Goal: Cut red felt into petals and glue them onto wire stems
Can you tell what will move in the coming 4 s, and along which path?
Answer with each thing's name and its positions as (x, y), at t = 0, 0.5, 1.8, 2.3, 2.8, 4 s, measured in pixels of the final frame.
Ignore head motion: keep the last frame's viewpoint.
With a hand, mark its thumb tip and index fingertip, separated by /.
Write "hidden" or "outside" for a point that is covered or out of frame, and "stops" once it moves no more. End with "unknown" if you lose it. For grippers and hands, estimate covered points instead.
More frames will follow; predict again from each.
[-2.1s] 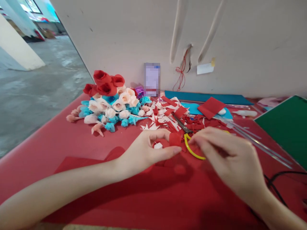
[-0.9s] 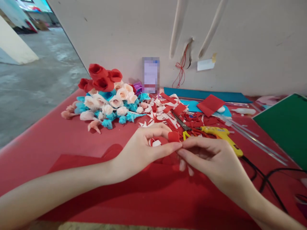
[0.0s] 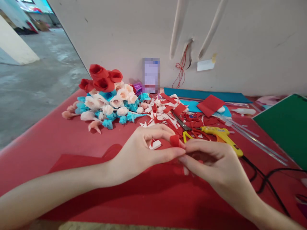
thin wire stem: hidden hidden hidden hidden (163, 179) (151, 156)
small red felt strip: (175, 141) (177, 143) (182, 142) (181, 142) (187, 156) (191, 150)
left hand: (184, 150)/(181, 153) (183, 151)/(181, 153) (179, 149)/(184, 152) (180, 149)/(181, 154) (182, 163)/(184, 168) (182, 156)/(198, 148)
right hand: (179, 156)/(178, 160) (181, 157)/(180, 160) (178, 152)/(179, 155) (177, 155)/(177, 152) (185, 160)/(186, 159) (195, 152)/(201, 152)

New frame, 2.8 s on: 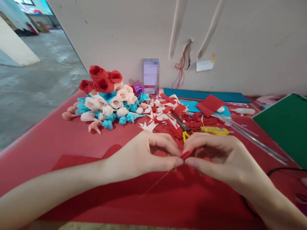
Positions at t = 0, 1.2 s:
thin wire stem: (162, 178) (151, 156)
small red felt strip: (186, 155) (189, 149)
left hand: (181, 162)/(183, 168) (181, 156)/(196, 148)
right hand: (184, 160)/(185, 159) (194, 151)/(199, 151)

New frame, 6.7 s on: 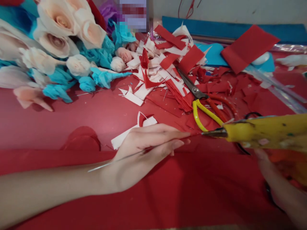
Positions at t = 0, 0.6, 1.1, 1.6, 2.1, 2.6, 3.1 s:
yellow hot glue gun: hidden (296, 103) (275, 111) stops
small red felt strip: (195, 134) (195, 140) (201, 149) (199, 156) (196, 150) stops
left hand: (178, 143)/(197, 137) (177, 146)/(189, 154) (182, 153)/(198, 160) (182, 158)/(199, 171) (183, 149)/(181, 165) (182, 145)/(183, 162) (183, 148)/(180, 167)

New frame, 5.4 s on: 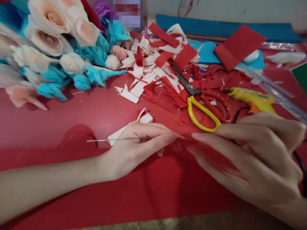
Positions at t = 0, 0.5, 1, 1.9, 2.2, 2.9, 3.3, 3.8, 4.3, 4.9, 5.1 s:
thin wire stem: (140, 139) (141, 139) (141, 139) (141, 139) (142, 139) (142, 141) (142, 140) (141, 142) (143, 145) (143, 143) (150, 139)
small red felt strip: (191, 142) (190, 145) (190, 143) (191, 143) (192, 143) (194, 144) (195, 145) (185, 149) (186, 157) (191, 150) (204, 142)
left hand: (173, 136)/(180, 147) (176, 140)/(182, 154) (175, 138)/(180, 157) (176, 138)/(183, 154) (175, 138)/(184, 150) (173, 138)/(187, 149) (173, 138)/(186, 148) (178, 143)/(184, 161) (180, 153)/(180, 169) (176, 147)/(194, 150) (169, 143)/(190, 125)

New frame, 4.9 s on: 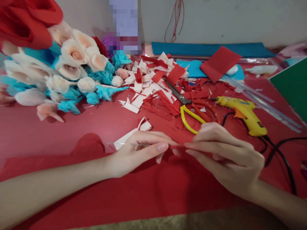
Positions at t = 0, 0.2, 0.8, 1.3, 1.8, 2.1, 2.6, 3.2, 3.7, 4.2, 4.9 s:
thin wire stem: (142, 144) (148, 140) (156, 181) (203, 178) (194, 189) (193, 191) (193, 191) (193, 183) (199, 168) (191, 177) (180, 178)
small red felt strip: (178, 148) (187, 141) (196, 135) (202, 132) (177, 139) (177, 139) (177, 140) (184, 135) (201, 148) (193, 169) (183, 166)
red felt petal: hidden hidden hidden hidden hidden hidden hidden (167, 141) (182, 144) (176, 156) (166, 154)
left hand: (167, 146)/(182, 148) (161, 143)/(176, 128) (165, 162)/(190, 157) (162, 140)/(165, 136) (161, 150)/(162, 149) (161, 151)/(165, 149) (161, 149)/(164, 150) (166, 135)/(163, 131) (182, 159)/(187, 134) (182, 163)/(200, 191) unknown
right hand: (190, 150)/(187, 149) (197, 143)/(196, 142) (201, 140)/(190, 138) (199, 124)/(199, 136) (176, 144)/(180, 155) (175, 146)/(179, 157) (175, 147)/(179, 156) (180, 144)/(184, 156) (191, 157)/(199, 187) (187, 182)/(181, 201) (178, 190)/(172, 197)

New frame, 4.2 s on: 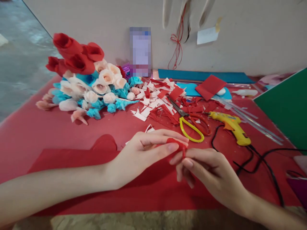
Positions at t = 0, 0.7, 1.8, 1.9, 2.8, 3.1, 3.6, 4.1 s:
thin wire stem: (184, 160) (177, 160) hidden hidden hidden hidden hidden hidden
small red felt strip: (184, 151) (178, 149) (178, 144) (177, 143) (174, 140) (176, 139) (180, 137) hidden
red felt petal: (175, 144) (169, 142) (169, 147) (169, 146) (169, 143) (169, 144) (172, 141) (178, 156)
left hand: (177, 145)/(187, 159) (175, 149)/(184, 145) (178, 151)/(186, 146) (177, 151)/(186, 146) (177, 148)/(186, 147) (176, 149)/(185, 149) (178, 144)/(185, 139) (175, 150)/(178, 154)
right hand: (181, 161)/(178, 177) (176, 167)/(171, 173) (182, 163)/(172, 164) (182, 163)/(173, 169) (183, 162)/(179, 169) (183, 163)/(176, 161) (186, 158)/(178, 152) (187, 161)/(182, 172)

